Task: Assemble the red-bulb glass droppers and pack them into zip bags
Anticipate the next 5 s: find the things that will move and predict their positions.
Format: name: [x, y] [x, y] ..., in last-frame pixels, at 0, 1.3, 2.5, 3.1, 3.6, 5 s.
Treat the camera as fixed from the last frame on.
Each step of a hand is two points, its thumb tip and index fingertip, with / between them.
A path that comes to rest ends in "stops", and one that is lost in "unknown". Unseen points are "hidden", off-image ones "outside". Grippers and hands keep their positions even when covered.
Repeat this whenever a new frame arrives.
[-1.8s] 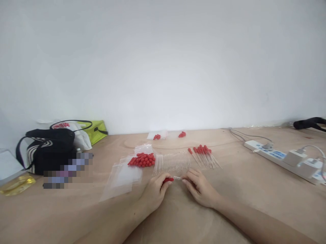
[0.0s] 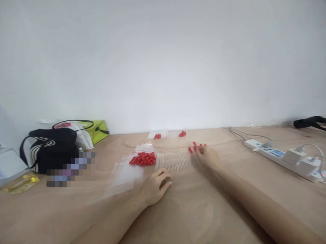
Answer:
red rubber bulb: hidden hidden [167, 175] [170, 177] [172, 181] [170, 174]
clear glass dropper tube: hidden hidden [183, 170] [180, 175] [180, 180] [178, 180]
left hand: [169, 182]/[172, 180] [154, 161]/[154, 160] [169, 178]/[173, 175] [173, 181]/[170, 174] [174, 182]/[177, 185] [167, 177]/[170, 169]
right hand: [196, 151]/[197, 155] [193, 158]/[194, 159] [191, 174]/[184, 171] [188, 178]/[184, 180] [187, 179]/[182, 182] [184, 181]/[184, 187]

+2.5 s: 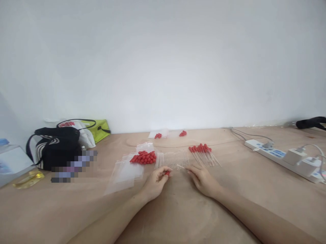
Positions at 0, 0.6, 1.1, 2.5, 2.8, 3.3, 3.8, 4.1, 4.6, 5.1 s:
red rubber bulb: [167, 174] [170, 175] [171, 179] [169, 172] [193, 144] hidden hidden hidden hidden hidden
clear glass dropper tube: [182, 168] [180, 173] [179, 178] [178, 179] hidden hidden hidden hidden hidden hidden
left hand: [169, 176]/[172, 173] [172, 179]/[170, 172] [173, 180]/[177, 183] [167, 175]/[170, 167] [169, 180]/[167, 183] [170, 182]/[170, 185] [170, 182]/[170, 184] [168, 177]/[165, 182] [130, 157]/[129, 157] [131, 158]/[133, 157]
right hand: [191, 172]/[183, 170] [187, 176]/[184, 178] [187, 177]/[181, 180] [183, 179]/[183, 185] [195, 151]/[196, 153] [193, 154]/[194, 156] [191, 155]/[189, 155] [189, 155]/[190, 156] [192, 168]/[194, 173] [193, 168]/[191, 170]

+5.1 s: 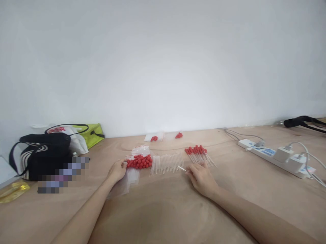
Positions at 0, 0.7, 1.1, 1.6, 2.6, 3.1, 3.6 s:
red rubber bulb: [127, 162] [131, 157] [166, 178] [167, 177] [167, 186] [167, 192] [174, 170]
clear glass dropper tube: [183, 169] [183, 169] [178, 175] [176, 178] [175, 185] [176, 190] [182, 174]
left hand: [126, 163]/[128, 162] [135, 159]/[134, 156] [168, 182]/[164, 179] [169, 181]/[171, 178] [171, 186]/[173, 190] [173, 192]/[174, 196] [168, 185]/[170, 173]
right hand: [189, 171]/[187, 173] [189, 171]/[187, 174] [185, 177]/[183, 180] [183, 180]/[181, 183] [182, 183]/[178, 187] [179, 188]/[179, 195] [187, 173]/[185, 176]

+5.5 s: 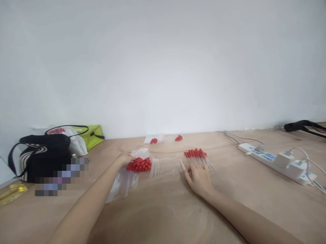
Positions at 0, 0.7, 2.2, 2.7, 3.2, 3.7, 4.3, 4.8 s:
clear glass dropper tube: [182, 165] [183, 170] [174, 191] [172, 188] hidden hidden hidden hidden
left hand: [136, 153]/[135, 154] [166, 192]/[169, 185] [169, 193]/[170, 196] [168, 190]/[170, 194] [167, 194]/[170, 192] [167, 194]/[171, 191] [137, 159]/[136, 161] [140, 152]/[139, 151]
right hand: [185, 169]/[188, 173] [189, 174]/[186, 177] [179, 189]/[178, 195] [175, 188]/[175, 194] [198, 158]/[198, 158] [194, 158]/[195, 159] [182, 161]/[184, 164] [190, 166]/[191, 169]

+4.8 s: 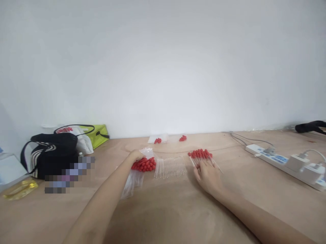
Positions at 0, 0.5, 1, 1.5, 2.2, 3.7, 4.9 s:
red rubber bulb: hidden [163, 174] [168, 183] [168, 186] [168, 192] hidden hidden
clear glass dropper tube: [194, 163] [185, 169] [179, 180] [178, 186] [177, 191] hidden hidden
left hand: [144, 151]/[143, 151] [164, 172]/[164, 170] [171, 187]/[172, 181] [172, 188]/[174, 190] [171, 195]/[175, 196] [170, 195]/[173, 189] unknown
right hand: [196, 167]/[197, 170] [191, 176]/[185, 173] [186, 183]/[182, 185] [184, 187]/[178, 188] [183, 191]/[180, 196] [192, 157]/[196, 161] [184, 161]/[187, 165]

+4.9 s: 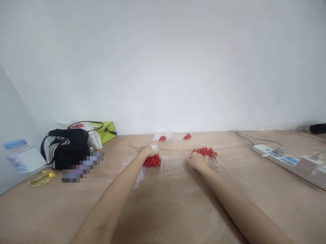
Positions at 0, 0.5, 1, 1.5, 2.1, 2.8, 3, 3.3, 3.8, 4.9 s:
red rubber bulb: hidden hidden [155, 146] [172, 183] [172, 179] [173, 185] [174, 188] [174, 185] [171, 184] hidden
clear glass dropper tube: hidden [197, 163] [199, 163] [189, 170] [182, 179] [182, 185] [183, 188] [182, 185] [180, 185] hidden
right hand: [188, 158]/[191, 162] [199, 166]/[200, 170] [201, 168]/[202, 171] [197, 174]/[190, 172] [190, 182]/[186, 184] [190, 184]/[189, 191] [188, 187]/[188, 195] [187, 186]/[185, 191] [186, 186]/[188, 191] [189, 159]/[190, 161]

